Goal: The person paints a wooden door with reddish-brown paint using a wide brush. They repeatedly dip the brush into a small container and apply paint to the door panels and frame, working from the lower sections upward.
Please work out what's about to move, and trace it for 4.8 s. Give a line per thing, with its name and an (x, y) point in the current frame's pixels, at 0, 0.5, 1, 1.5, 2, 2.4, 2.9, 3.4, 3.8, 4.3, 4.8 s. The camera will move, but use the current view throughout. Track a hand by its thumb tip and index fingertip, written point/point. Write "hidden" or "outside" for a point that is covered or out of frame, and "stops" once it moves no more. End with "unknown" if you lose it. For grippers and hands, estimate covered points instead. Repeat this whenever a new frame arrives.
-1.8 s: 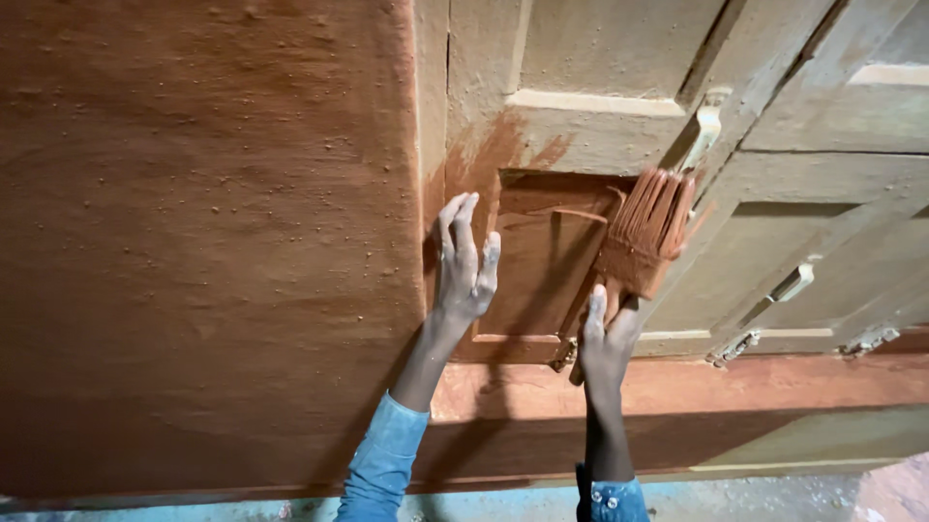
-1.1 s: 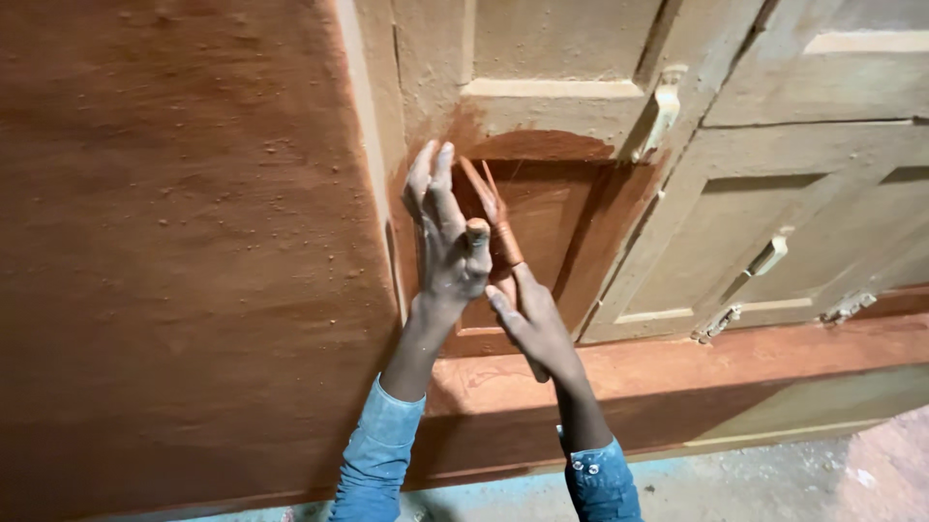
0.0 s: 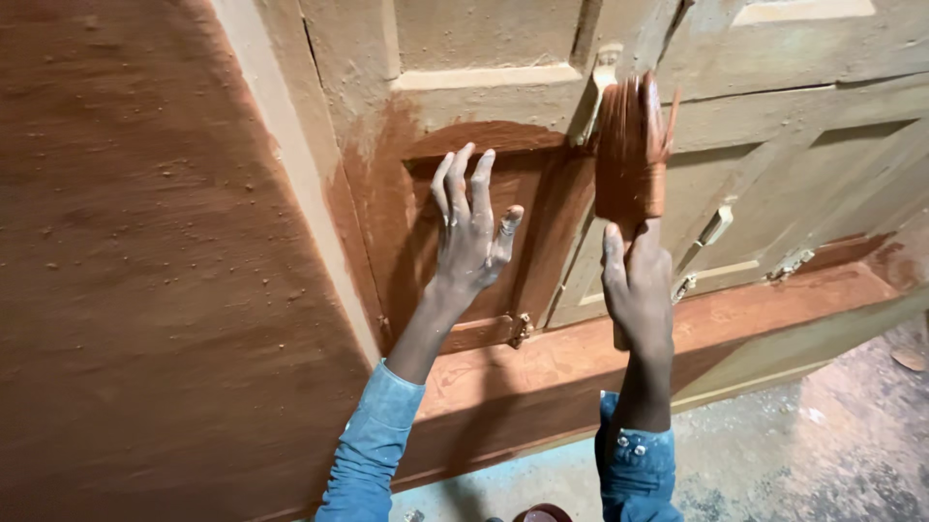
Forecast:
wide paint brush: (630, 188) (611, 270) (694, 138) (647, 163) (557, 243) (571, 243) (449, 223) (578, 185) (502, 193) (399, 277) (339, 202)
left hand: (523, 208)/(490, 151) (576, 209)/(547, 154) (605, 215)/(595, 157) (556, 194)/(536, 142) (505, 213)/(485, 162) (448, 212)/(428, 173) (437, 268)/(378, 192) (408, 218)/(368, 162) (384, 269)/(337, 225) (361, 312)/(321, 262) (372, 317)/(331, 286)
right hand: (609, 225)/(621, 230) (606, 303)/(621, 303) (680, 187)/(699, 199) (627, 231)/(637, 222) (547, 285)/(568, 254) (530, 282)/(577, 252) (452, 268)/(468, 210) (556, 232)/(571, 191) (498, 239)/(521, 185) (403, 313)/(401, 262) (353, 241)/(344, 229)

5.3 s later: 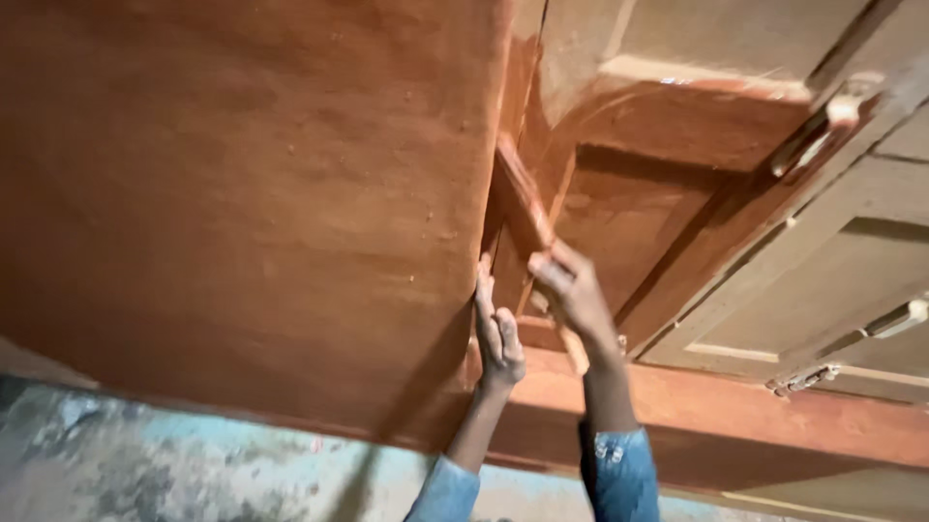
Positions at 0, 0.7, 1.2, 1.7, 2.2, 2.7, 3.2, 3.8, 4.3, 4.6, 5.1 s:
wide paint brush: (533, 225) (603, 231) (587, 203) (744, 223) (627, 192) (651, 167) (700, 184) (787, 181) (688, 204) (633, 264) (749, 303)
left hand: (501, 311)/(481, 266) (546, 290)/(527, 222) (558, 280)/(523, 220) (574, 245)/(550, 181) (575, 212)/(518, 161) (572, 205)/(535, 147) (575, 206)/(560, 176) (594, 189)/(583, 146) (619, 181)/(607, 130) (590, 235)/(580, 194) (585, 277)/(578, 248)
right hand: (534, 261)/(533, 261) (614, 272)/(608, 240) (589, 248)/(590, 198) (713, 254)/(715, 236) (619, 236)/(644, 179) (650, 208)/(637, 203) (677, 221)/(726, 172) (773, 222)/(815, 172) (672, 257)/(716, 188) (635, 298)/(628, 261) (694, 319)/(704, 320)

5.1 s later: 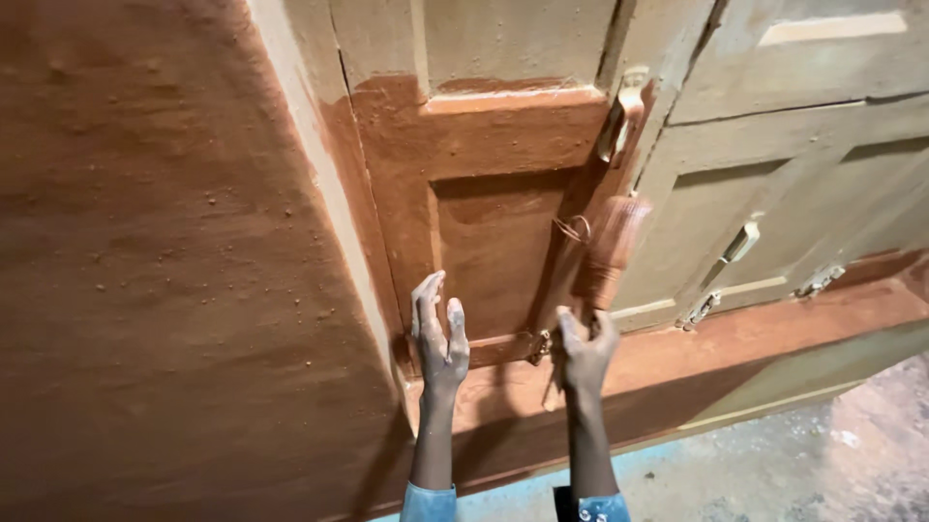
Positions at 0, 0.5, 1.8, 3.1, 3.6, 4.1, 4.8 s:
wide paint brush: (599, 276) (467, 330) (489, 392) (584, 372) (525, 394) (568, 381) (575, 394)
left hand: (455, 298)/(442, 273) (430, 316)/(422, 302) (472, 344)/(453, 311) (503, 367)/(496, 333) (513, 360)/(506, 330) (516, 368)/(512, 336) (510, 372)/(504, 346)
right hand: (563, 303)/(572, 301) (479, 370)/(488, 329) (488, 403)/(492, 414) (576, 382)/(575, 394) (516, 408)/(518, 417) (563, 398)/(572, 413) (571, 417)/(578, 422)

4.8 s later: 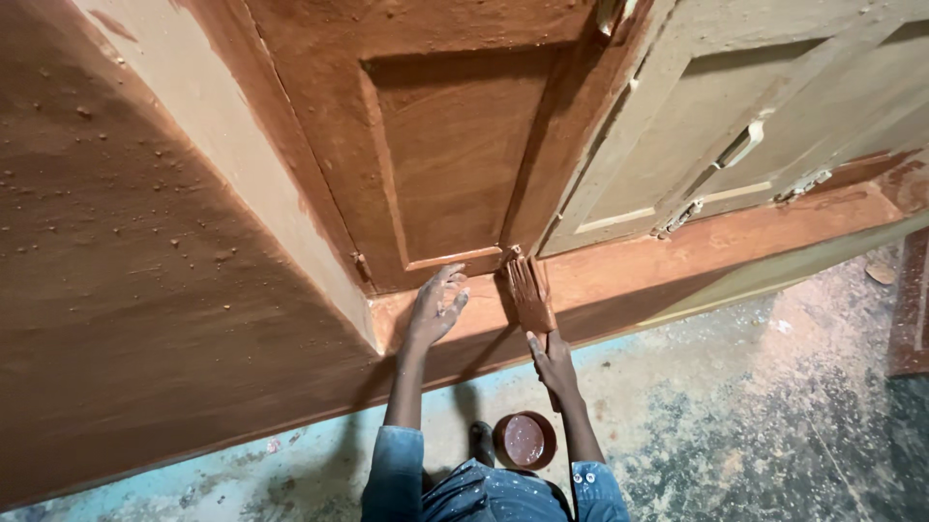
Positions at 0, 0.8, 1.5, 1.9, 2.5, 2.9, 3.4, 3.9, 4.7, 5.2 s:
wide paint brush: (536, 312) (561, 285) (538, 297) (592, 366) (594, 488) (649, 505) (643, 476) (533, 408) (523, 418) (554, 416)
left hand: (467, 293)/(461, 266) (477, 304)/(472, 277) (524, 320)/(519, 296) (531, 347)/(528, 327) (535, 448)/(528, 427) (558, 470)/(551, 459) outside/(563, 502) (528, 451)/(501, 426) (508, 456)/(488, 426) (506, 450)/(494, 426)
right hand: (530, 335)/(537, 337) (547, 305)/(552, 320) (532, 314)/(541, 327) (589, 379)/(587, 386) (595, 504)/(596, 518) (646, 512)/outside (636, 484)/(638, 493) (548, 427)/(547, 413) (529, 419)/(524, 416) (568, 413)/(558, 414)

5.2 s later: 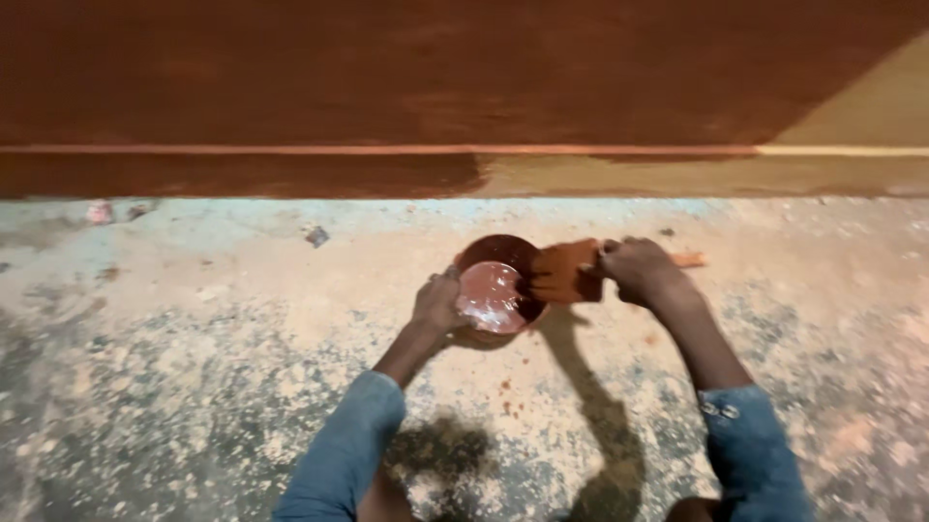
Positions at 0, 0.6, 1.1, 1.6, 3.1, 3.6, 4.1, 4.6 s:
wide paint brush: (584, 271) (560, 278) (593, 269) (620, 157) hidden outside hidden hidden
left hand: (470, 324)/(456, 278) (467, 320)/(453, 275) (462, 322)/(447, 270) (481, 256)/(435, 97) unknown
right hand: (617, 268)/(593, 269) (579, 276)/(571, 274) (620, 263)/(637, 285) (657, 184)/(648, 178) unknown

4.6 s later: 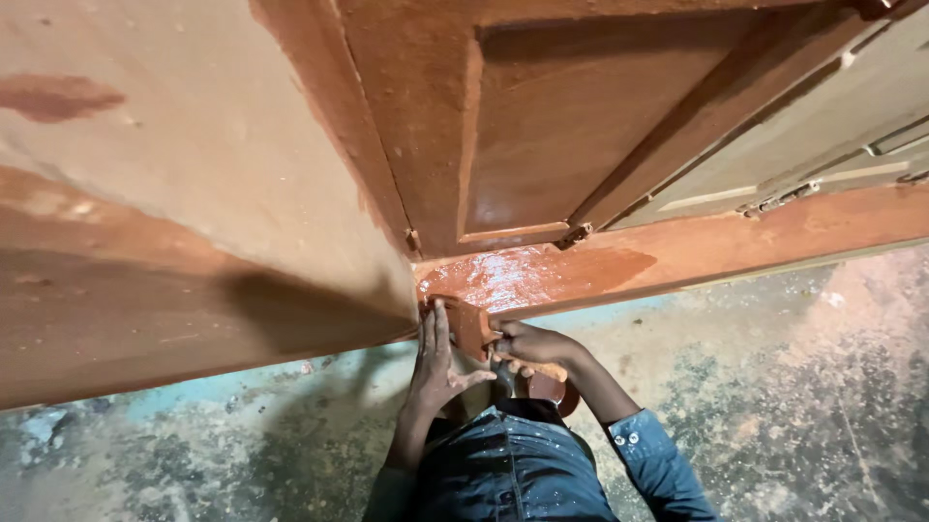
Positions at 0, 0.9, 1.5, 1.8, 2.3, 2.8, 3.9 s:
wide paint brush: (476, 332) (567, 295) (517, 284) (479, 283) (557, 272) (564, 294) (641, 256)
left hand: (493, 381)/(436, 302) (531, 367)/(496, 310) (533, 374)/(523, 347) (541, 398)/(520, 361) (543, 388)/(532, 362) (521, 343)/(497, 311) (558, 322)/(540, 286)
right hand: (496, 348)/(483, 338) (650, 319)/(617, 281) (526, 259)/(527, 260) (515, 254)/(517, 270) (556, 252)/(560, 249) (566, 296)/(570, 287) (644, 242)/(650, 249)

